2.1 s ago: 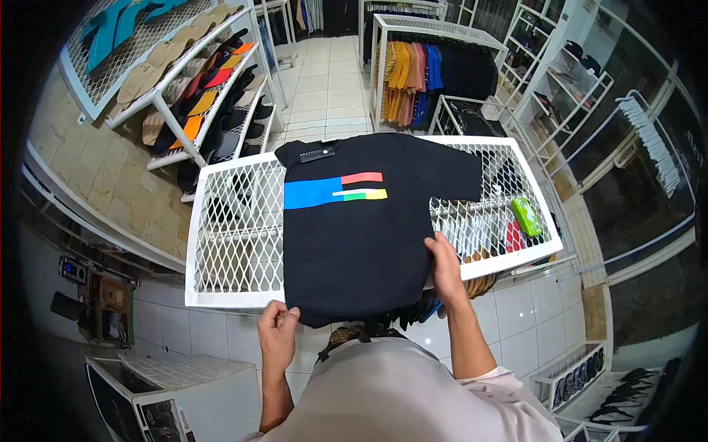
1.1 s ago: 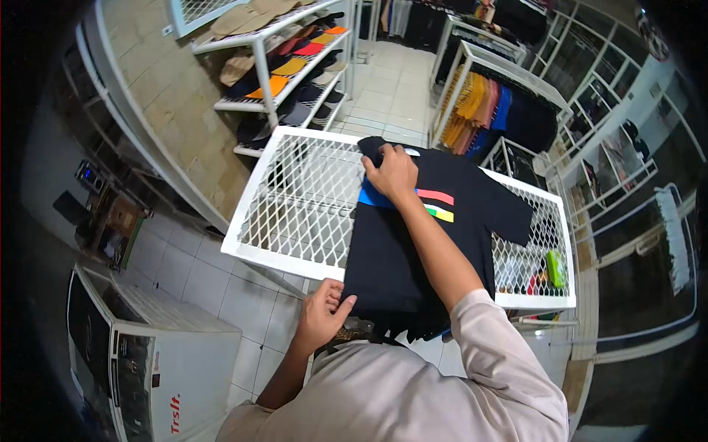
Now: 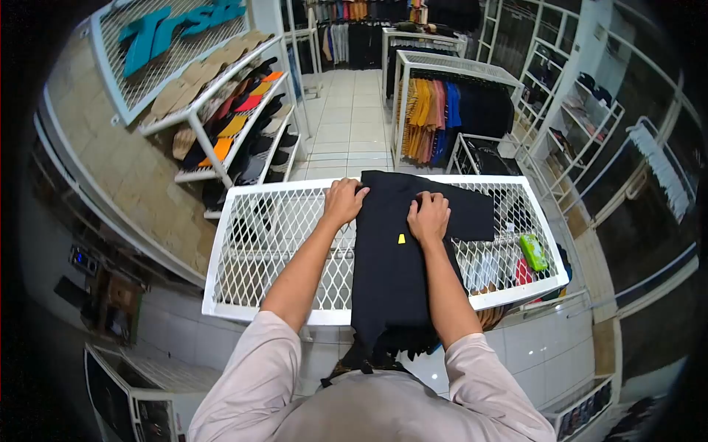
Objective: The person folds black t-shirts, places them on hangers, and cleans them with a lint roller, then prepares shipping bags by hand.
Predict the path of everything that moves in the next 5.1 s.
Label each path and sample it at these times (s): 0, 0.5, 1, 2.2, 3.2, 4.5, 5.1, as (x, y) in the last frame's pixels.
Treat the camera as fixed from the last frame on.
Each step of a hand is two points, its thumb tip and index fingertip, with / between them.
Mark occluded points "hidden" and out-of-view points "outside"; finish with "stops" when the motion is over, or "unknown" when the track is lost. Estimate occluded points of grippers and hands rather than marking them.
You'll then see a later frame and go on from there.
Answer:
black t-shirt with colorful print: (396, 256) (368, 257) (351, 261) (353, 276) (359, 237) (355, 249) (350, 248)
left hand: (364, 186)/(358, 179) (281, 131)/(276, 136) (267, 257)/(255, 257) (268, 330)/(269, 321) (254, 168)/(258, 167) (275, 299)/(272, 286) (261, 301)/(252, 319)
right hand: (415, 201)/(421, 195) (414, 202)/(421, 196) (414, 204)/(421, 196) (463, 283)/(471, 275) (462, 160)/(469, 142) (456, 283)/(476, 256) (469, 298)/(481, 283)

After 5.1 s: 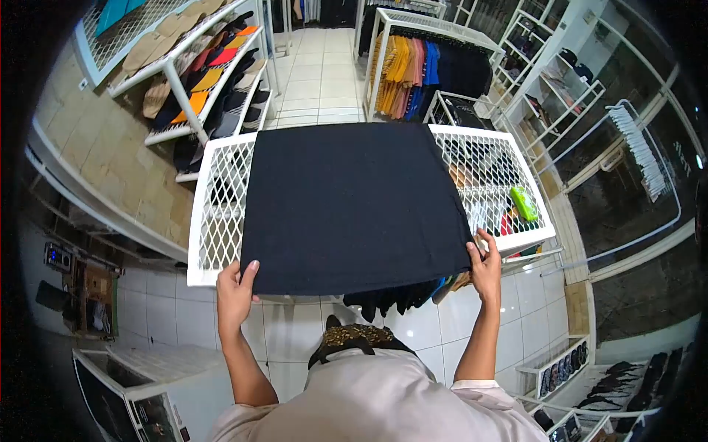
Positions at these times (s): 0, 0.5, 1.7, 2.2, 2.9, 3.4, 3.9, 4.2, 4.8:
white hanger with red logo: hidden hidden hidden hidden outside outside (348, 398) (418, 332) (417, 304)
left hand: (255, 261)/(247, 283) (259, 292)/(259, 303) outside outside outside outside (339, 425)/(324, 419) (360, 383)/(348, 378) (309, 295)/(309, 285)
right hand: (469, 244)/(478, 230) (471, 268)/(483, 245) outside outside outside outside (370, 392)/(357, 386) (434, 336)/(435, 318) (431, 314)/(441, 300)

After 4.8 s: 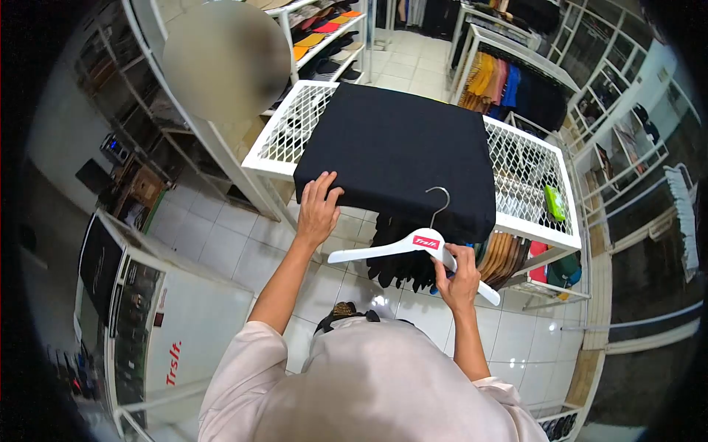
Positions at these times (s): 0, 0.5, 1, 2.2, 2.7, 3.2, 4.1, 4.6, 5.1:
black t-shirt with colorful print: (400, 149) (397, 147) (398, 147) (405, 147) (401, 150) (402, 148) (402, 148) (400, 142) (391, 162)
white hanger with red logo: (426, 242) (358, 242) (453, 234) (467, 235) hidden hidden hidden hidden hidden
left hand: (336, 206)/(339, 191) (326, 182)/(326, 174) (315, 191)/(318, 185) (347, 167)/(344, 158) (342, 160)/(337, 150) (364, 168)/(352, 164) (354, 146)/(351, 132) (309, 179)/(313, 172) (318, 198)/(311, 195)
right hand: (437, 259)/(449, 245) (379, 257)/(378, 240) (442, 225)/(458, 215) (495, 232)/(500, 213) (480, 238)/(495, 227) (423, 182)/(434, 188) (434, 161)/(447, 153) (450, 213)/(449, 201) (455, 213)/(461, 213)

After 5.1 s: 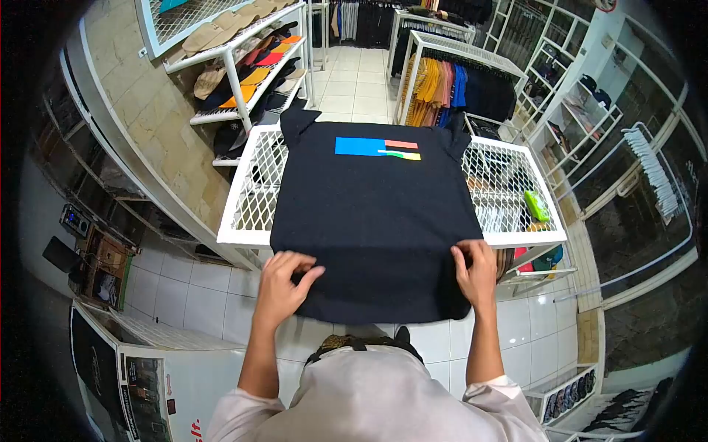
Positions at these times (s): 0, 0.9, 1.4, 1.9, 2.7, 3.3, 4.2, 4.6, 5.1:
black t-shirt with colorful print: (374, 204) (377, 189) (375, 187) (375, 200) (369, 208) (367, 191) (367, 167) (375, 190) (345, 280)
white hanger with red logo: hidden hidden hidden hidden hidden hidden (375, 95) (380, 90) (336, 168)
left hand: (320, 270)/(310, 267) (341, 203)/(329, 198) (335, 223)/(329, 208) (302, 271)/(300, 269) (329, 218)/(329, 199) (331, 198)/(326, 194) (337, 193)/(327, 192) (359, 111)/(352, 87) (318, 202)/(295, 185)
right hand: (457, 250)/(462, 247) (419, 203)/(427, 208) (414, 226)/(424, 210) (435, 258)/(439, 258) (412, 215)/(424, 199) (386, 141)/(393, 140) (379, 54)/(376, 53) (395, 32)/(389, 25) (335, 209)/(350, 178)

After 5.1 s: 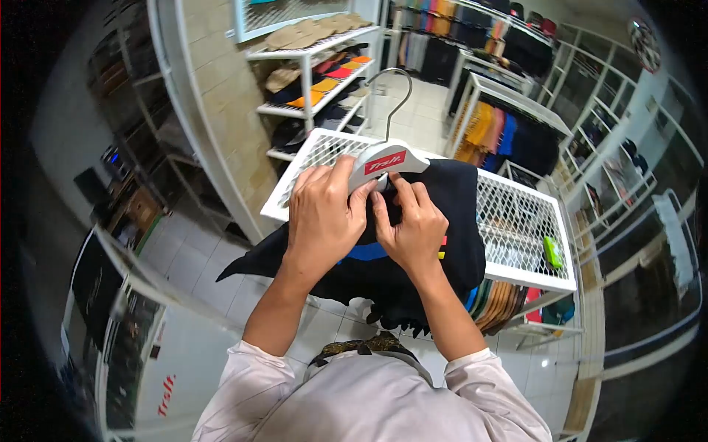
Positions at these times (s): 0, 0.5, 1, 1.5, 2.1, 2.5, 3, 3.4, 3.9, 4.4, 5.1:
black t-shirt with colorful print: (371, 252) (371, 356) (341, 420) (358, 410) (401, 387) (429, 386) (442, 366) (473, 356) (511, 332) (480, 335) (337, 398)
white hanger with red logo: (385, 162) (335, 301) (288, 379) (326, 364) (378, 327) (422, 317) (446, 294) (477, 286) (519, 273) (464, 287) (274, 359)
green lint brush: (552, 253) (552, 253) (552, 253) (552, 253) (552, 253) (552, 253) (552, 253) (552, 253) (552, 253) (552, 268) (353, 343)
left hand: (366, 182)/(353, 166) (335, 325)/(313, 322) (297, 397)/(274, 396) (331, 385)/(303, 377) (377, 345)/(351, 343) (422, 334)/(393, 329) (445, 308)/(418, 303) (475, 295)/(456, 285) (532, 278)/(514, 267) (482, 282)/(463, 283) (284, 350)/(279, 355)
right hand: (376, 196)/(394, 175) (334, 331)/(339, 320) (367, 365)/(357, 361) (365, 357)/(346, 361) (414, 334)/(407, 336) (437, 338)/(429, 334) (455, 344)/(457, 318) (505, 322)/(516, 305) (548, 279)/(550, 270) (544, 273)/(564, 252) (349, 353)/(354, 336)

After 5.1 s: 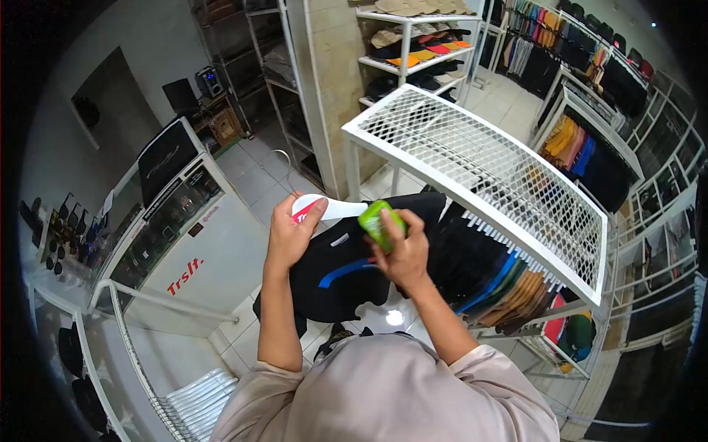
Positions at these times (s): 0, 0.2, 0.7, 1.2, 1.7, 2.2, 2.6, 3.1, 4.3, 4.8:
black t-shirt with colorful print: (345, 271) (312, 250) (292, 229) (277, 227) (279, 232) (271, 222) (256, 215) (249, 217) (261, 236) (259, 248)
white hanger with red logo: (311, 208) (267, 200) (255, 190) (246, 196) (261, 210) (264, 216) (257, 223) (269, 224) (253, 231) (253, 192)
green lint brush: (382, 224) (433, 196) (416, 205) (393, 195) (379, 189) (341, 179) (360, 173) (319, 181) (378, 204) (309, 224)
left hand: (324, 200)/(317, 210) (279, 192)/(276, 202) (266, 183)/(263, 191) (257, 188)/(253, 194) (272, 216)/(273, 203) (258, 223)/(270, 202) (252, 228)/(262, 207) (264, 230)/(274, 212) (248, 239)/(260, 218) (261, 205)/(245, 175)
right hand: (374, 240)/(385, 209) (420, 196)/(447, 180) (410, 205)/(434, 194) (385, 196)/(408, 182) (371, 192)/(393, 175) (333, 189)/(347, 163) (352, 177)/(364, 156) (312, 193)/(321, 163) (372, 208)/(391, 190) (298, 251)/(300, 217)

